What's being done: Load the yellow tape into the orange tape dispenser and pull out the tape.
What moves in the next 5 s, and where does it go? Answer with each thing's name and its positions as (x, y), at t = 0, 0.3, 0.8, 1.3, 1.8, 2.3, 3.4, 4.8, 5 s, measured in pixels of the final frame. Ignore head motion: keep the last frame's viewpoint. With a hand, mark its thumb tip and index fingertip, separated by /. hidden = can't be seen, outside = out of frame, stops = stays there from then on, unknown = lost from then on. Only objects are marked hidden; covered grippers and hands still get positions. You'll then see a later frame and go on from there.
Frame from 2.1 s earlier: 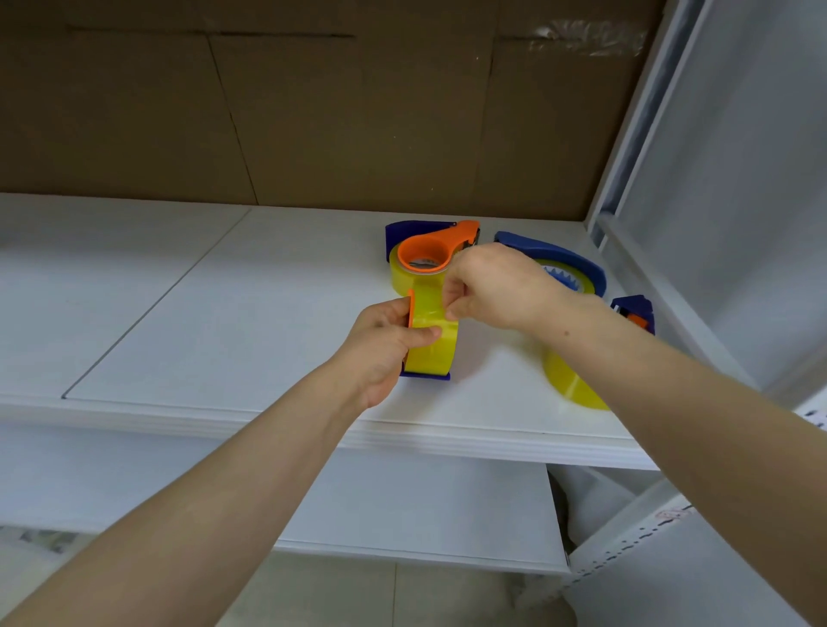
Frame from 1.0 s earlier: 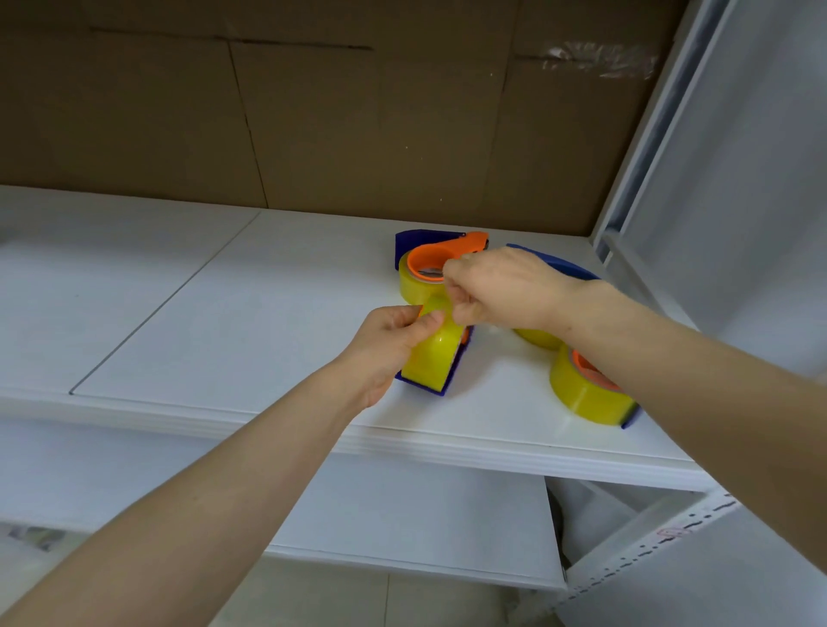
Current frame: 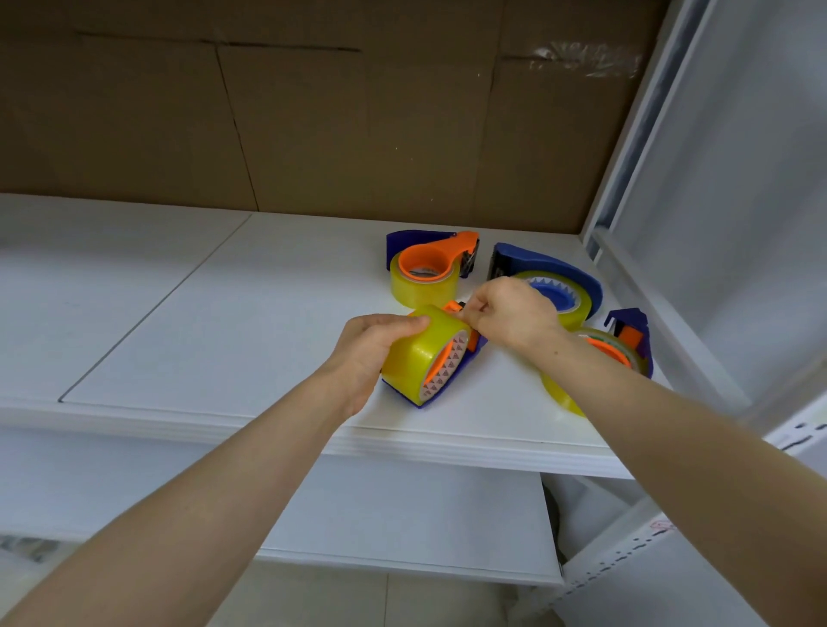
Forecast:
orange and blue dispenser with yellow tape: (430, 354) (431, 355) (434, 357) (437, 358) (437, 357) (435, 357) (414, 349) (430, 333) (435, 333)
left hand: (442, 316)/(426, 324) (443, 313)/(422, 321) (432, 299)/(419, 323) (437, 291)/(426, 320) (435, 311)/(433, 317) (444, 303)/(432, 314) (412, 312)/(401, 327) (477, 298)/(431, 275) (482, 299)/(436, 278)
right hand: (457, 305)/(467, 317) (466, 306)/(475, 320) (479, 305)/(487, 326) (474, 331)/(486, 343) (472, 314)/(488, 339) (472, 311)/(490, 335) (441, 245)/(458, 266) (462, 223)/(480, 227) (475, 229)/(487, 237)

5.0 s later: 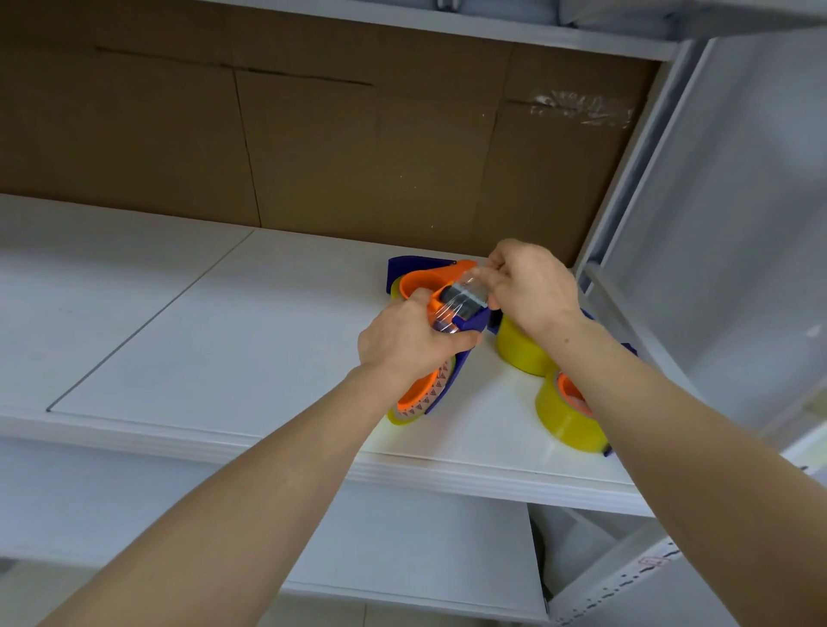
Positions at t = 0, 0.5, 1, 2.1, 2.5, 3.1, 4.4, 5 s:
orange and blue dispenser with yellow tape: (435, 359) (436, 365) (428, 365) (426, 367) (428, 367) (416, 350) (475, 375) (481, 369)
left hand: (482, 328)/(438, 305) (486, 329)/(442, 311) (473, 328)/(435, 306) (467, 321)/(423, 294) (471, 321)/(426, 296) (450, 301)/(416, 301) (483, 410)/(427, 302) (251, 376)/(229, 307)
right hand: (478, 261)/(489, 269) (493, 252)/(500, 259) (472, 291)/(480, 308) (444, 275)/(439, 295) (444, 274)/(443, 288) (451, 307)/(434, 303) (493, 359)/(521, 329) (319, 334)/(333, 300)

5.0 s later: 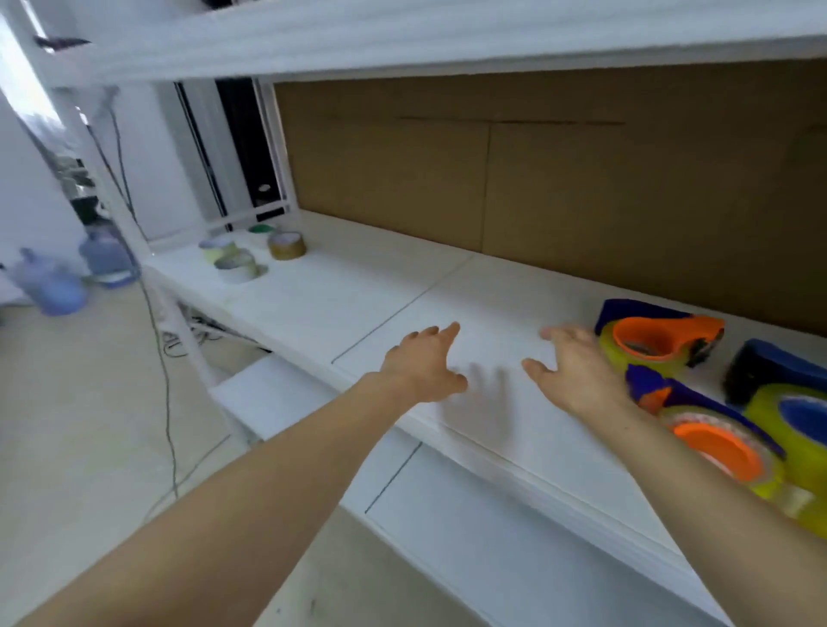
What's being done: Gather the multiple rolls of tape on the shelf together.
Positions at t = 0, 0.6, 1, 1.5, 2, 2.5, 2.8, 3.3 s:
pale yellow tape roll: (217, 248) (217, 248) (217, 248) (217, 248) (237, 253) (297, 269) (372, 323) (476, 368)
white tape roll with green core: (262, 235) (262, 235) (262, 235) (262, 235) (252, 228) (326, 241) (416, 286) (519, 331)
brown tape roll: (287, 244) (287, 244) (287, 244) (287, 244) (279, 242) (341, 266) (452, 347) (573, 386)
clear whitish tape roll: (236, 266) (236, 266) (236, 266) (236, 266) (250, 257) (301, 289) (393, 387) (538, 431)
left hand: (463, 378)/(456, 318) (175, 324)/(170, 286) (164, 278)/(159, 251) (207, 265)/(223, 228) (235, 241)/(252, 236) (306, 249)/(314, 251) (388, 300)/(390, 301) (497, 344)/(488, 341)
right hand: (525, 358)/(542, 330) (241, 305)/(259, 287) (219, 260)/(255, 238) (241, 264)/(266, 228) (261, 249)/(270, 244) (315, 271)/(325, 267) (411, 358)/(420, 352) (548, 399)/(563, 390)

